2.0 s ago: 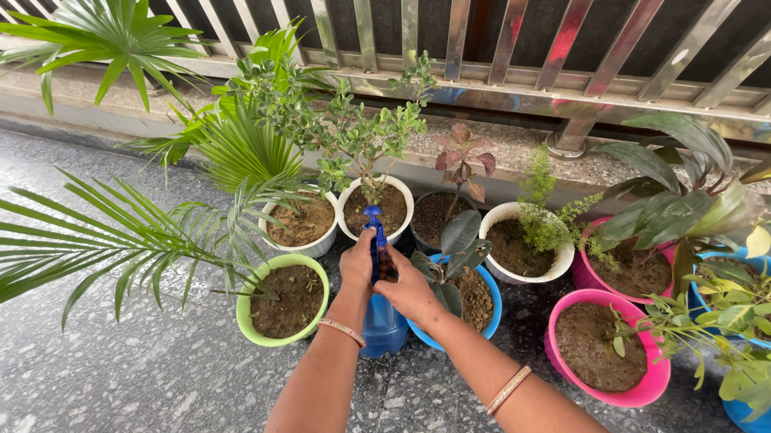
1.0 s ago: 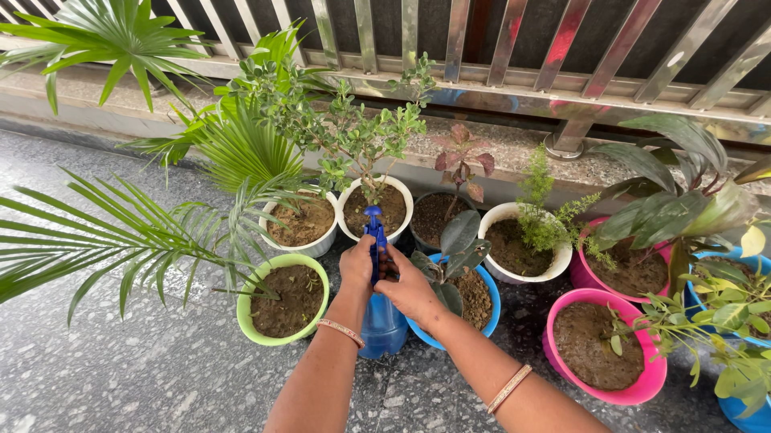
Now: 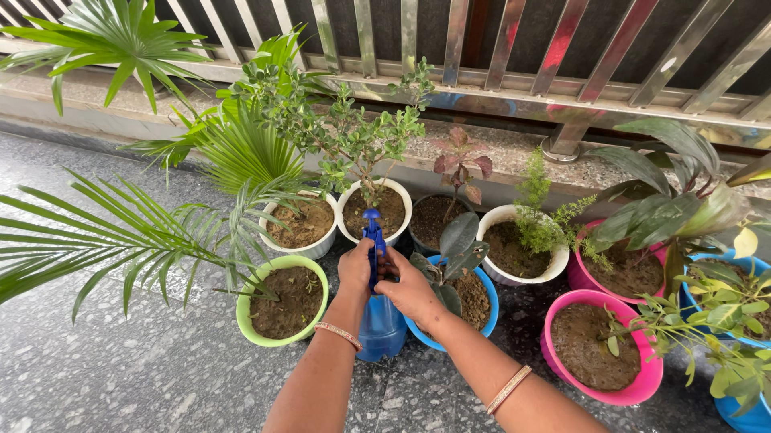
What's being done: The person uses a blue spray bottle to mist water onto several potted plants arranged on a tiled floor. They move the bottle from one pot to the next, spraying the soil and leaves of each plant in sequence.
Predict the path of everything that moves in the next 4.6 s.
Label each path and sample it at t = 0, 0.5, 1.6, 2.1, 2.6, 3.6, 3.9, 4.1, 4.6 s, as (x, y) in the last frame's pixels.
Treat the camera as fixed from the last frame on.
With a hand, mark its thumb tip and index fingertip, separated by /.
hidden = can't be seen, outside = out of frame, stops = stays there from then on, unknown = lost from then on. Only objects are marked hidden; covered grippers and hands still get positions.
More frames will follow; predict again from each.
blue spray bottle: (378, 308) (380, 308) (380, 305) (380, 304) (383, 319) (453, 401) (462, 394) stops
left hand: (371, 239)/(379, 251) (371, 241)/(380, 251) (372, 230)/(381, 246) (371, 232)/(379, 248) (372, 233)/(382, 252) (455, 322)/(465, 335) (466, 319)/(470, 327) (465, 321)/(469, 330) (465, 326)/(467, 329)
right hand: (376, 287)/(376, 247) (379, 287)/(380, 246) (375, 279)/(385, 243) (377, 281)/(385, 243) (378, 297)/(383, 253) (465, 357)/(471, 319) (478, 352)/(473, 318) (477, 355)/(473, 319) (475, 357)/(472, 323)

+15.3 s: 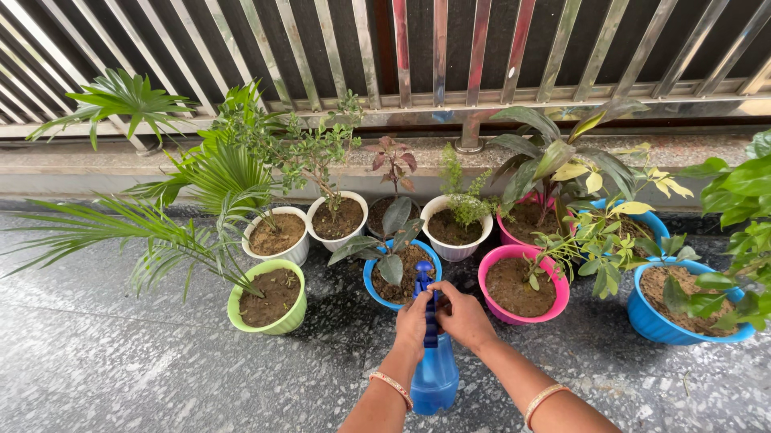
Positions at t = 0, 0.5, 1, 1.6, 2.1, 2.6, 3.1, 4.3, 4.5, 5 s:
blue spray bottle: (432, 349) (468, 307) (467, 306) (468, 312) (468, 318) stops
left hand: (427, 293)/(434, 298) (474, 262)/(480, 267) (481, 276)/(484, 269) (480, 289)/(471, 269) (474, 297)/(470, 279) stops
right hand: (438, 313)/(429, 289) (483, 274)/(476, 251) (467, 267)/(478, 238) (465, 265)/(477, 243) (460, 276)/(474, 261) (458, 275)/(471, 251) (458, 275)/(471, 253) stops

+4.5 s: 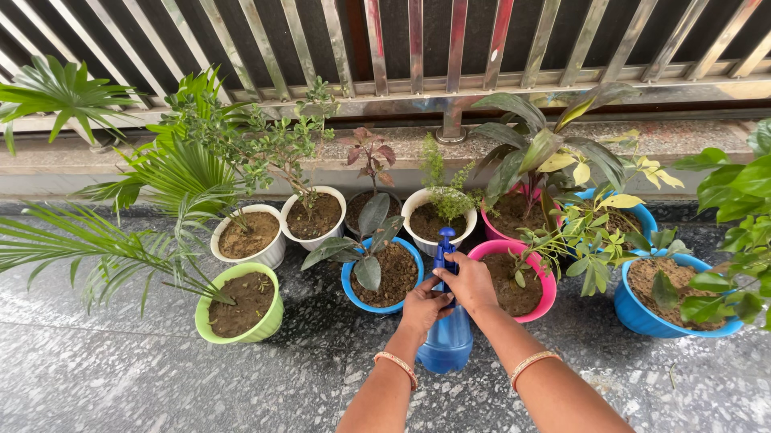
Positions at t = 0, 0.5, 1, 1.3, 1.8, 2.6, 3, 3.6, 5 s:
blue spray bottle: (448, 316) (448, 317) (448, 316) (448, 317) (471, 353) (483, 376) (484, 373) (484, 371) (508, 377)
left hand: (451, 296)/(444, 276) (451, 296)/(446, 277) (451, 296)/(444, 277) (450, 298)/(444, 276) (462, 319)/(464, 301) (479, 348)/(480, 331) (486, 348)/(485, 329) (490, 349)/(489, 330) (512, 349)/(512, 334)
right hand: (436, 271)/(448, 253) (435, 273)/(449, 253) (436, 272)/(449, 248) (437, 272)/(448, 255) (454, 294)/(474, 277) (477, 316)/(492, 313) (481, 316)/(495, 314) (483, 315)/(499, 301) (510, 313)/(528, 297)

